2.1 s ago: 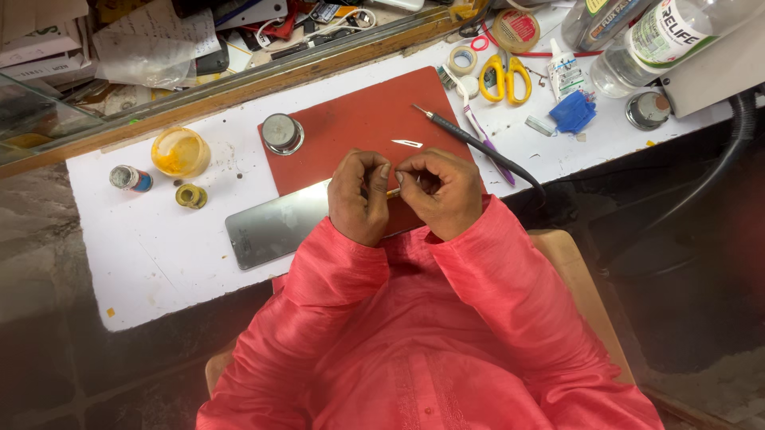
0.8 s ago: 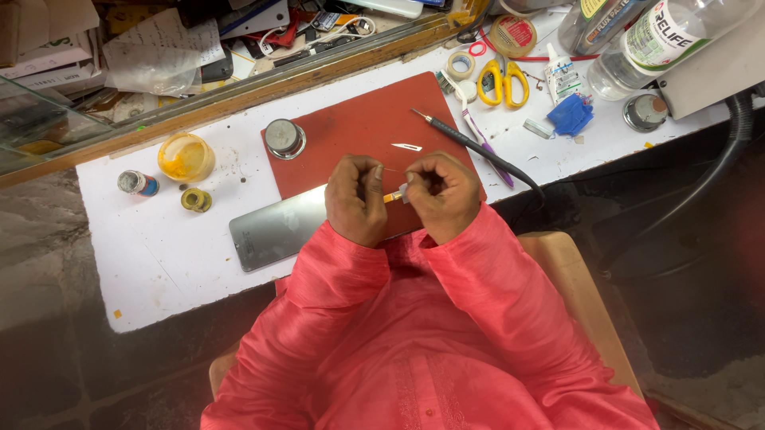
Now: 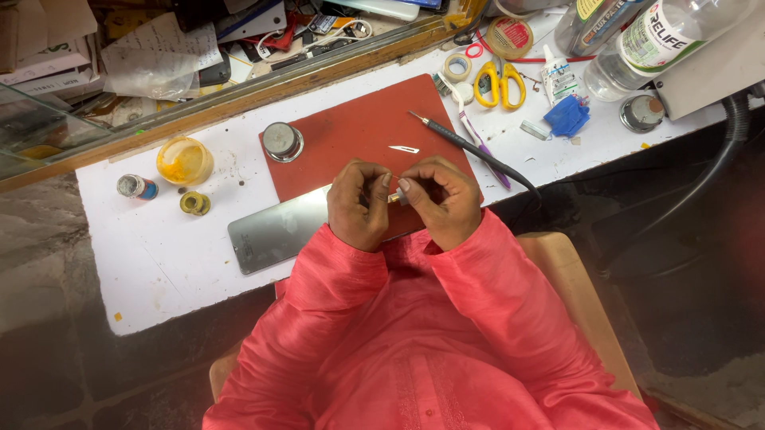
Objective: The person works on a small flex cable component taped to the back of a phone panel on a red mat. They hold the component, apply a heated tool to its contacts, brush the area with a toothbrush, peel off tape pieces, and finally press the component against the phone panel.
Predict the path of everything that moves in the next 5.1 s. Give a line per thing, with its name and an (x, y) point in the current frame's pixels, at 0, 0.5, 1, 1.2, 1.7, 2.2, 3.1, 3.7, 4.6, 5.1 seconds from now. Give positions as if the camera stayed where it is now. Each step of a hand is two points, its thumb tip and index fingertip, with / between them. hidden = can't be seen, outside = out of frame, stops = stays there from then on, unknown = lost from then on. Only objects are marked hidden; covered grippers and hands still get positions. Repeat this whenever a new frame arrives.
black soldering iron: (455, 140) (455, 140) (482, 128) (467, 192) (473, 207) (461, 212) (506, 212) (494, 224) (468, 235) (463, 235)
thin wire strand: (388, 176) (385, 180) (385, 196) (476, 281) (517, 268) hidden hidden hidden hidden hidden
left hand: (388, 176)/(382, 177) (374, 178)/(371, 182) (371, 194)/(369, 197) (462, 276)/(463, 272) (505, 264)/(506, 261) (494, 269)/(494, 267) (403, 237)/(398, 233) stops
right hand: (403, 186)/(405, 183) (497, 175)/(504, 158) (511, 176)/(519, 161) (503, 232)/(510, 213) (511, 268)/(520, 249) (486, 281)/(472, 270) (535, 258)/(533, 244) (497, 265)/(509, 249) (466, 269)/(474, 251) (467, 266)/(474, 252)

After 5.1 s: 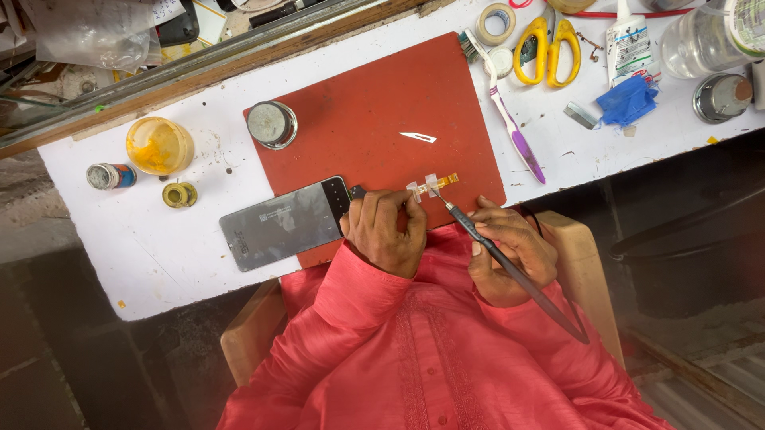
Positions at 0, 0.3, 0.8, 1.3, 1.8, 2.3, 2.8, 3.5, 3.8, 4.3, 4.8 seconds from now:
right hand: (476, 236)/(485, 225) (472, 237)/(481, 223) (472, 236)/(482, 222) (466, 238)/(472, 224) stops

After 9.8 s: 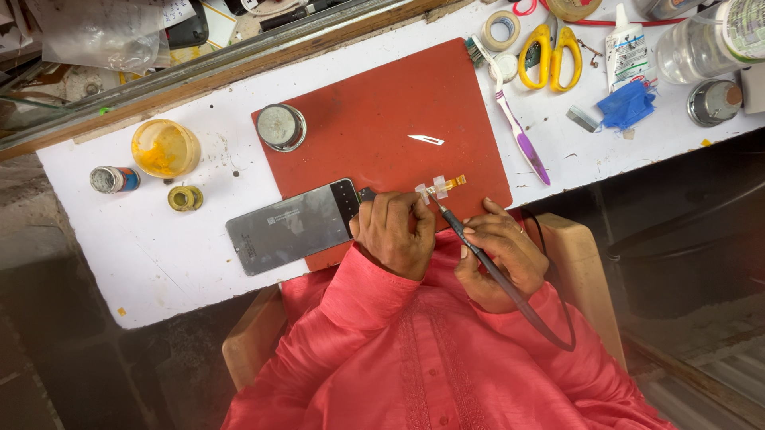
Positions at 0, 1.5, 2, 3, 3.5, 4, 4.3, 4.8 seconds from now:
black soldering iron: (469, 240) (469, 239) (469, 240) (475, 235) (485, 228) (531, 196) (495, 88) (508, 82)
left hand: (417, 201)/(414, 201) (418, 200)/(414, 201) (418, 201)/(414, 201) (414, 198)/(412, 195) (412, 195)/(408, 190) (404, 180)/(400, 173) (403, 172)/(400, 167) (402, 166)/(400, 163)
right hand: (462, 242)/(467, 230) (464, 242)/(467, 230) (464, 240)/(467, 230) (470, 240)/(475, 227) (480, 232)/(491, 220) (533, 199)/(538, 189) (506, 85)/(498, 78) (515, 91)/(492, 102)

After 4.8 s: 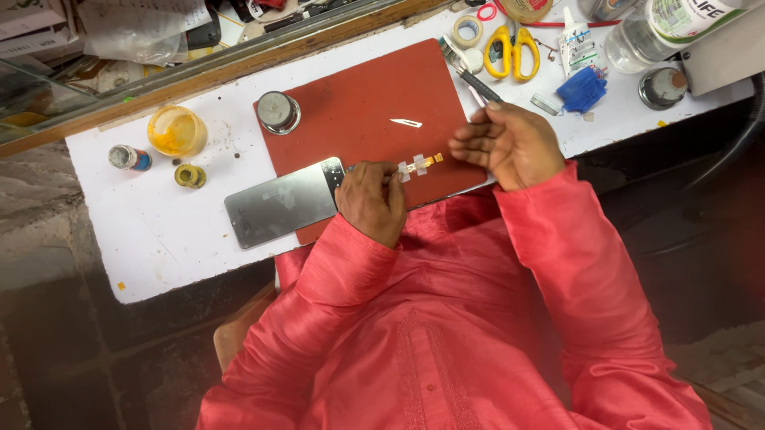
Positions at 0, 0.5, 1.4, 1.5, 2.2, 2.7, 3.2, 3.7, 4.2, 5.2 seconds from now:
silver scalpel blade: (408, 123) (408, 123) (419, 120) (433, 143) (413, 171) hidden hidden hidden hidden (425, 124)
left hand: (396, 176)/(394, 173) (402, 173)/(397, 172) (400, 167)/(398, 165) (400, 166)/(397, 165) (399, 163)/(399, 160) (403, 160)/(404, 157) (400, 166)/(402, 164) (399, 166)/(402, 164) (393, 156)/(391, 152) (404, 220)/(407, 220)
right hand: (496, 105)/(477, 116) (489, 135)/(498, 121) (428, 121)/(435, 117) (445, 146)/(446, 138) (423, 176)/(420, 167) (418, 176)/(418, 170) (414, 179)/(416, 174) (413, 177)/(414, 174) (414, 176)/(413, 170) (414, 223)/(414, 211)

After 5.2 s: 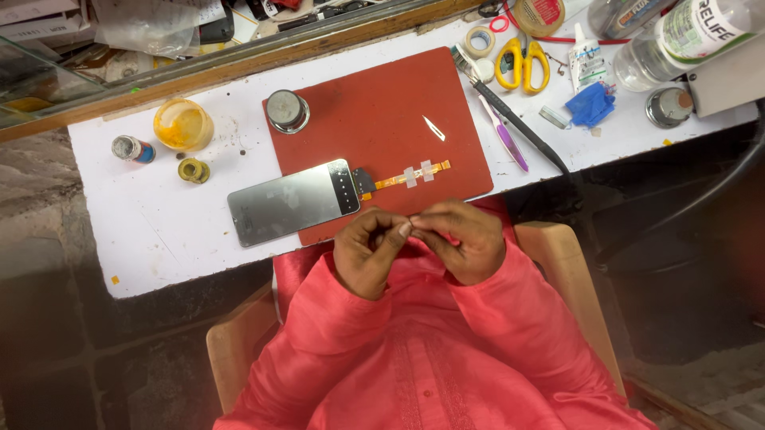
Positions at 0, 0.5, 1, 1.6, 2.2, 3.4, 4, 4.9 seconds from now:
black soldering iron: (498, 105) (498, 105) (501, 120) (439, 205) (472, 222) (512, 216) (485, 223) (475, 226)
thin wire strand: (411, 223) (421, 241) (411, 242) (486, 245) (510, 286) hidden hidden hidden
left hand: (405, 227)/(408, 227) (414, 239)/(409, 239) (401, 245)/(400, 244) (474, 250)/(479, 242) (494, 285)/(501, 282) (403, 209)/(405, 206) stops
right hand: (415, 230)/(415, 218) (426, 238)/(430, 233) (530, 169)/(547, 152) (482, 249)/(487, 231) (511, 303)/(523, 242) (541, 259)/(522, 225) (474, 245)/(485, 232) (461, 238)/(470, 228)

